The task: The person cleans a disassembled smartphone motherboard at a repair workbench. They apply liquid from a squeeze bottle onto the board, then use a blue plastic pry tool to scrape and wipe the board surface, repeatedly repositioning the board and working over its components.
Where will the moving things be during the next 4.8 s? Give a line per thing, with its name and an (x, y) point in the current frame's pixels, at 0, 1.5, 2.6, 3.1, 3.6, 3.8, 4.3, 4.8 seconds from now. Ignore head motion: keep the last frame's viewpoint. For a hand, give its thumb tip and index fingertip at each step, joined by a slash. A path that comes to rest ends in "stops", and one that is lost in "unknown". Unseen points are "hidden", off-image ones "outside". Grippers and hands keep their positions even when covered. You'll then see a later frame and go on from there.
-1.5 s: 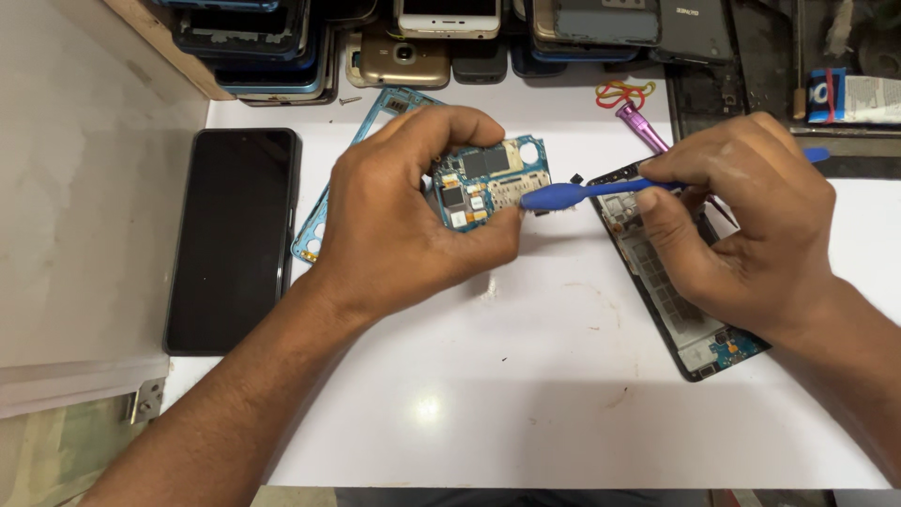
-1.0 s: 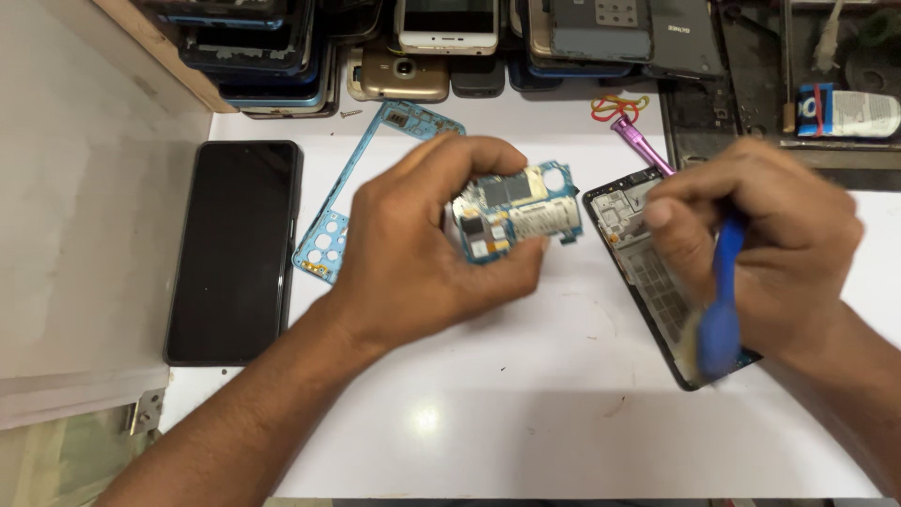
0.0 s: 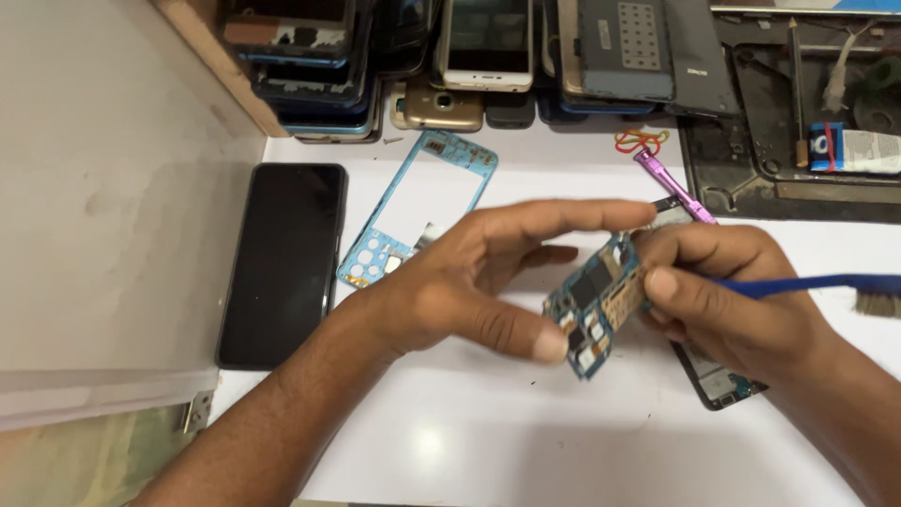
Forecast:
blue smartphone motherboard: (597, 303) (585, 275) (564, 233) stops
blue plastic cleaning brush: (781, 286) (657, 240) (612, 255) (606, 298) (606, 276) (615, 251) (603, 298) (607, 280)
left hand: (559, 361)/(625, 217) (570, 327)/(603, 196) (560, 290)/(567, 144) (552, 298)/(562, 149) (553, 302)/(565, 158) (552, 302)/(568, 156) (552, 297)/(564, 149) (550, 292)/(564, 156)
right hand: (658, 277)/(647, 298) (653, 242)/(664, 230) (629, 276)/(621, 254) (617, 314)/(611, 286) (617, 295)/(618, 270) (623, 274)/(625, 249) (618, 317)/(616, 290) (617, 303)/(615, 277)

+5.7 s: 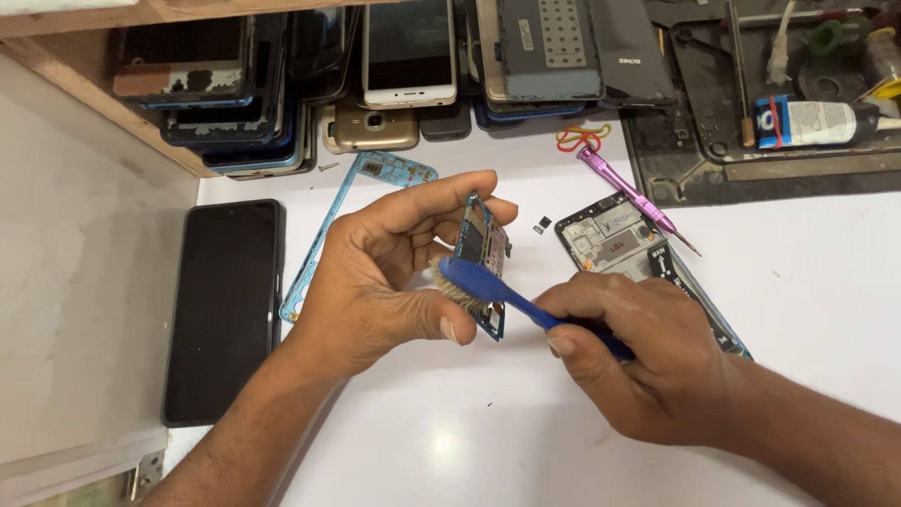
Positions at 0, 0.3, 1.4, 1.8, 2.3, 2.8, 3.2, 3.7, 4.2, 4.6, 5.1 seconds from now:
blue smartphone motherboard: (483, 265) (480, 268) (490, 268) (488, 261) (487, 261) (486, 265) (490, 255) (489, 264) (476, 241) (439, 218) (397, 197)
blue plastic cleaning brush: (542, 315) (544, 299) (564, 252) (559, 267) (554, 275) (569, 232) (576, 220) (565, 251) (555, 269) stops
left hand: (463, 339)/(486, 180) (464, 335)/(485, 181) (471, 342)/(490, 173) (473, 330)/(484, 164) (466, 329)/(484, 168) (462, 321)/(491, 177) (466, 310)/(489, 176) (476, 323)/(490, 169) (455, 296)/(473, 151) (413, 278)/(436, 130) (354, 248)/(400, 121)
right hand: (554, 339)/(549, 314) (553, 324)/(551, 297) (571, 270)/(569, 250) (569, 289)/(564, 267) (566, 294)/(563, 276) (575, 252)/(578, 232) (582, 238)/(590, 216) (574, 268)/(572, 248) (565, 286)/(560, 271) stops

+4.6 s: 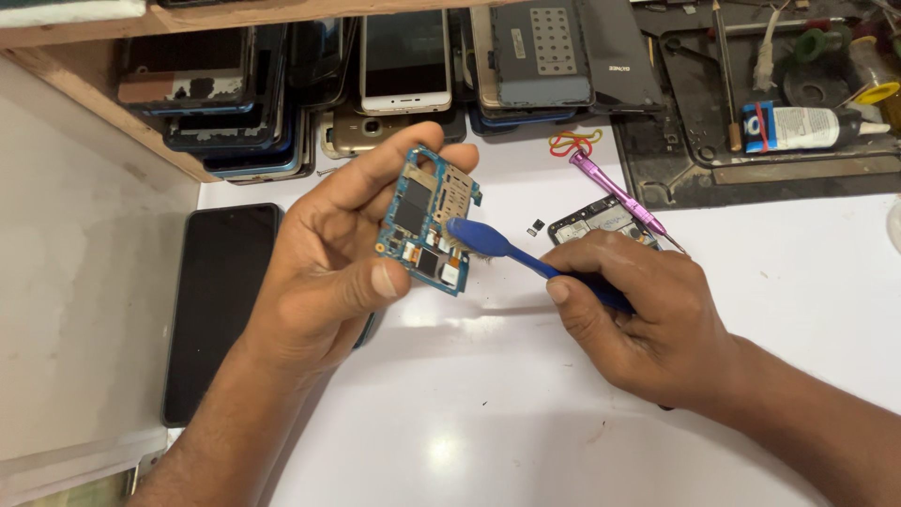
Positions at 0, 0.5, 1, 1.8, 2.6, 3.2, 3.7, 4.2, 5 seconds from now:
blue smartphone motherboard: (429, 220) (389, 200) (414, 220) (408, 206) (426, 212) (406, 208) (414, 222) (415, 223) (477, 266)
blue plastic cleaning brush: (545, 269) (541, 269) (550, 262) (534, 295) (533, 297) (546, 282) (550, 254) (554, 238) (556, 238)
left hand: (403, 276)/(428, 135) (346, 248)/(393, 127) (378, 271)/(421, 139) (381, 251)/(406, 123) (412, 265)/(421, 132) (381, 250)/(407, 131) (382, 272)/(416, 148) (385, 280)/(421, 139) (456, 315)/(480, 189)
right hand: (555, 287)/(552, 271) (555, 282)/(557, 273) (560, 280)/(560, 264) (552, 307)/(553, 293) (551, 308)/(549, 294) (564, 293)/(562, 281) (560, 269)/(562, 256) (565, 254)/(568, 240) (562, 257)/(565, 244)

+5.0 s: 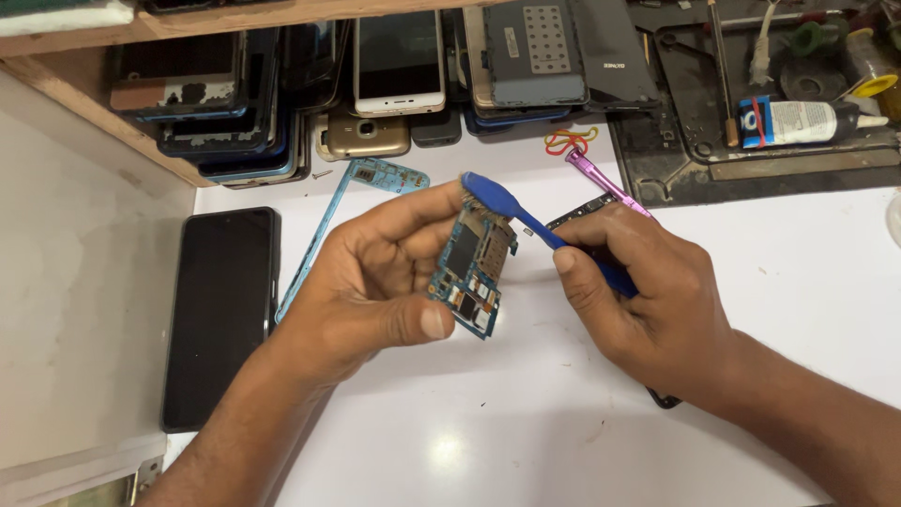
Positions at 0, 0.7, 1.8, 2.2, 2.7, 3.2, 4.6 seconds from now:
blue smartphone motherboard: (472, 268) (473, 256) (475, 263) (471, 259) (443, 236) (450, 240) (474, 267)
blue plastic cleaning brush: (552, 238) (529, 293) (526, 289) (521, 316) (522, 316) (522, 310) (532, 282)
left hand: (450, 317)/(474, 190) (463, 313)/(472, 177) (470, 315)/(469, 188) (468, 314)/(465, 186) (434, 290)/(436, 162) (446, 294)/(446, 169) (464, 324)/(473, 189)
right hand: (558, 257)/(561, 243) (543, 307)/(543, 292) (533, 314)/(537, 298) (530, 340)/(531, 321) (533, 337)/(533, 321) (534, 331)/(536, 320) (536, 306)/(545, 287)

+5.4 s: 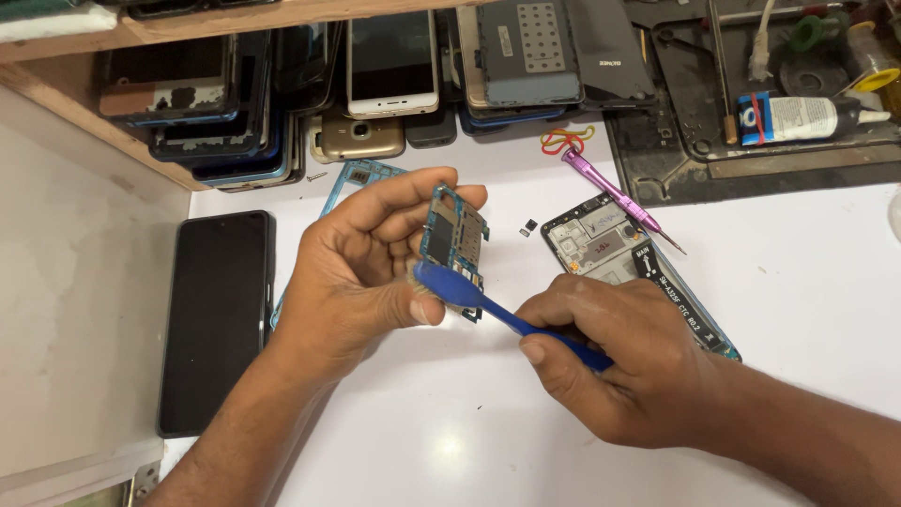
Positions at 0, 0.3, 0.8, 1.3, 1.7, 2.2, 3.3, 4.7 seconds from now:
blue smartphone motherboard: (453, 251) (417, 229) (441, 245) (469, 266) (459, 257) (435, 243) (460, 266) (458, 265)
blue plastic cleaning brush: (517, 323) (514, 321) (518, 317) (518, 304) (520, 297) (523, 301) (527, 287) (530, 284)
left hand: (448, 306)/(447, 176) (400, 286)/(414, 153) (434, 301)/(440, 172) (461, 318)/(462, 187) (450, 314)/(454, 178) (421, 301)/(431, 161) (446, 323)/(458, 183) (442, 323)/(462, 179)
right hand: (528, 347)/(530, 327) (528, 346)/(529, 329) (528, 340)/(532, 325) (527, 327)/(532, 309) (528, 321)/(533, 303) (531, 323)/(539, 305) (530, 313)/(538, 294) (531, 307)/(540, 288)

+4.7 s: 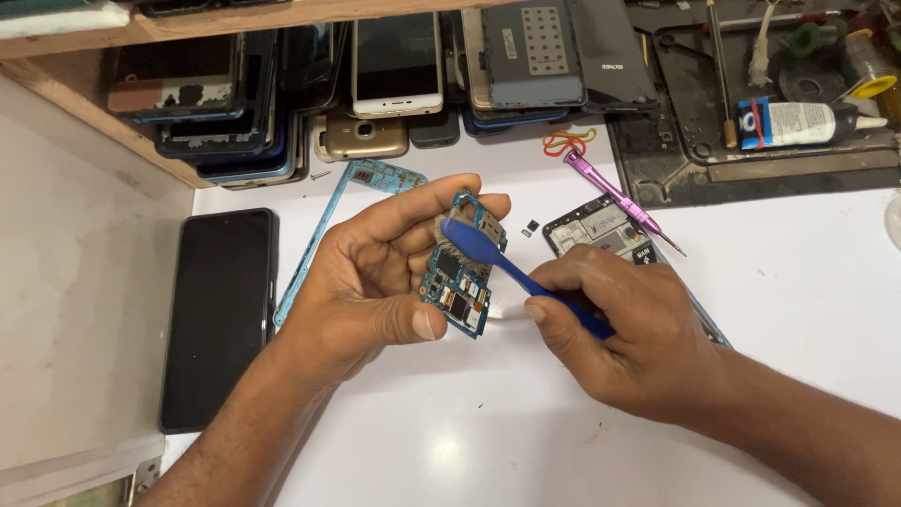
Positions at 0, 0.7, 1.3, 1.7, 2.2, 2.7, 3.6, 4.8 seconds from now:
blue plastic cleaning brush: (531, 284) (538, 260) (553, 230) (544, 254) (534, 268) (521, 313) (523, 331) (529, 316)
right hand: (532, 307)/(541, 289) (542, 283)/(551, 264) (556, 252)/(568, 236) (547, 279)/(555, 261) (538, 302)/(550, 282) (524, 339)/(530, 317) (526, 353)/(532, 333) (535, 336)/(543, 321)

